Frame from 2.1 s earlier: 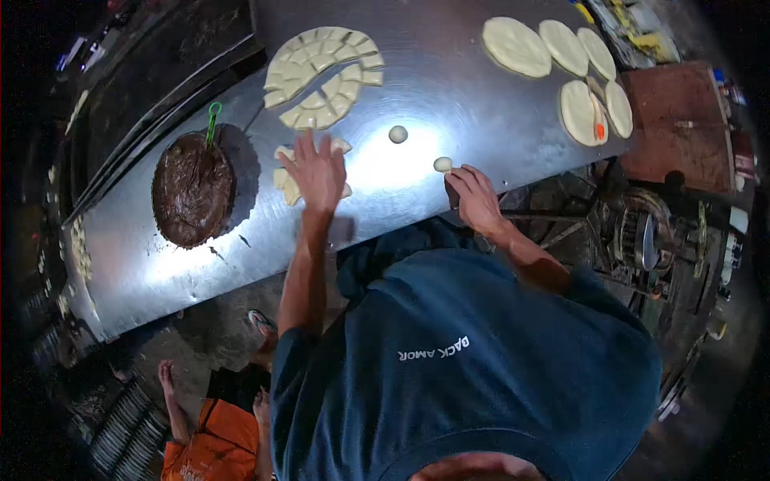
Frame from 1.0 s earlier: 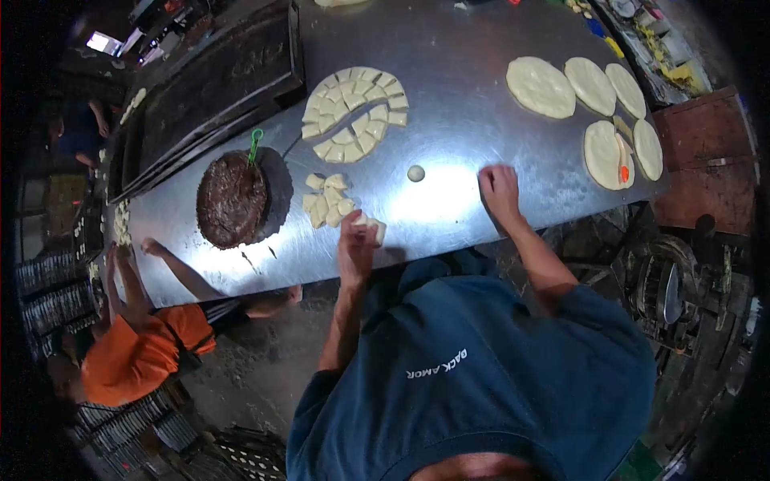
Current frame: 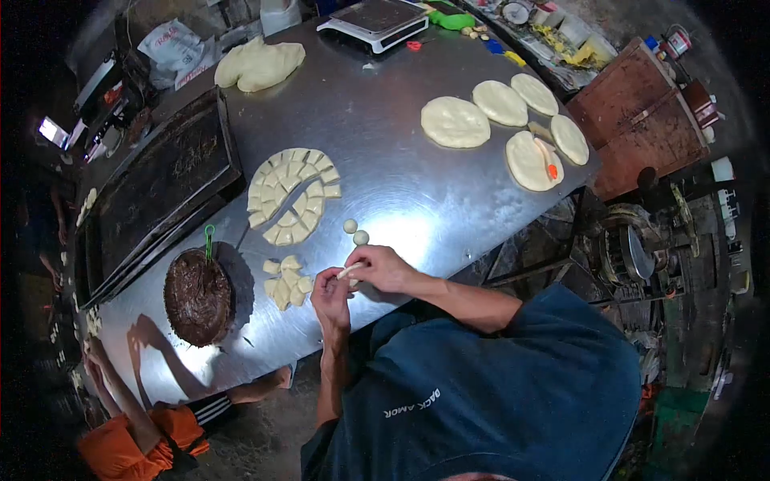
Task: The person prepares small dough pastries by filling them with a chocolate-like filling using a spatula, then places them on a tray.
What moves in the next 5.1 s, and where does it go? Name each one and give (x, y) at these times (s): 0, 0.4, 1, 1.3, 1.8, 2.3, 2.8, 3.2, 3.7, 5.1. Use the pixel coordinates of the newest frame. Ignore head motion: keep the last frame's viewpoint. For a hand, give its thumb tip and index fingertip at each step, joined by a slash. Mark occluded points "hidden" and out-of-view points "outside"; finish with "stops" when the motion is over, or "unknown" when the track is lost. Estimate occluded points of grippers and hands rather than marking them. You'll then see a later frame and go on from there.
small dough piece: (350, 272) (329, 272) (213, 307) (219, 305) (274, 309) (291, 313) (270, 318) (310, 289) (409, 247) (368, 232)
left hand: (340, 278)/(337, 270) (319, 290)/(322, 276) (259, 377)/(251, 369) (254, 367)/(249, 359) (261, 330)/(260, 324) (280, 322)/(280, 312) (257, 324)/(258, 309) (310, 293)/(308, 278) (305, 292)/(299, 302) (322, 286)/(319, 281)
right hand: (349, 274)/(346, 267) (330, 268)/(320, 256) (217, 305)/(205, 312) (225, 305)/(211, 312) (271, 308)/(258, 304) (282, 313)/(281, 305) (260, 317)/(256, 313) (315, 295)/(309, 288) (425, 259)/(420, 252) (360, 240)/(350, 222)

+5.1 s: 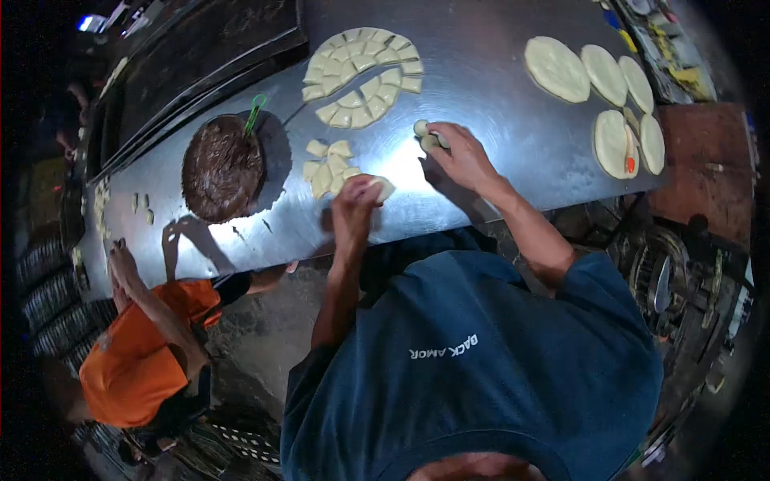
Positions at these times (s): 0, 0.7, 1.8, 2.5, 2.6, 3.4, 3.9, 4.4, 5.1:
small dough piece: (380, 189) (339, 181) (276, 219) (315, 221) (308, 228) (379, 195) (488, 176) (485, 156) (478, 124)
left hand: (376, 186)/(373, 179) (347, 199)/(335, 180) (282, 244)/(281, 232) (308, 229)/(303, 218) (296, 229)/(296, 219) (381, 198)/(383, 184) (368, 189)/(382, 163) (378, 173)/(372, 162) (429, 129)/(431, 90)
right hand: (436, 148)/(430, 125) (340, 174)/(336, 157) (282, 220)/(261, 216) (331, 223)/(310, 208) (314, 224)/(307, 216) (392, 203)/(389, 196) (502, 189)/(499, 180) (475, 168)/(471, 165) (475, 126)/(480, 105)

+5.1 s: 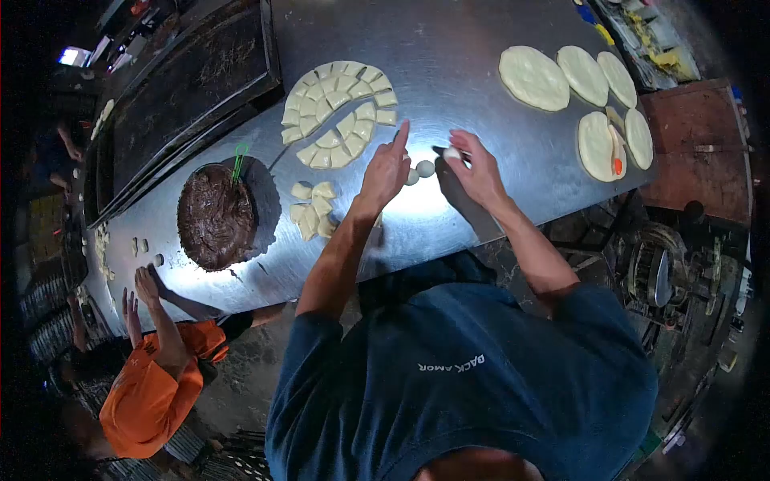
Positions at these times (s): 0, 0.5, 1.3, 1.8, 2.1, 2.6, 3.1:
small dough piece: (425, 168) (416, 172) hidden hidden hidden hidden (225, 92)
small dough piece: (452, 155) (419, 159) (425, 186) (431, 186) (260, 115) (239, 98) (221, 83)
small dough piece: (377, 220) (377, 220) (380, 221) (306, 277) (266, 295) (241, 313) (353, 228)
left hand: (406, 163)/(404, 124) (417, 179)/(407, 134) (380, 220)/(367, 212) (315, 266)/(315, 261) (280, 291)/(279, 281) (256, 307)/(251, 300) (366, 220)/(362, 209)
right hand: (450, 157)/(454, 134) (431, 177)/(410, 146) (423, 210)/(409, 193) (439, 202)/(429, 198) (272, 123)/(271, 115) (211, 91)/(221, 73) (370, 216)/(369, 211)

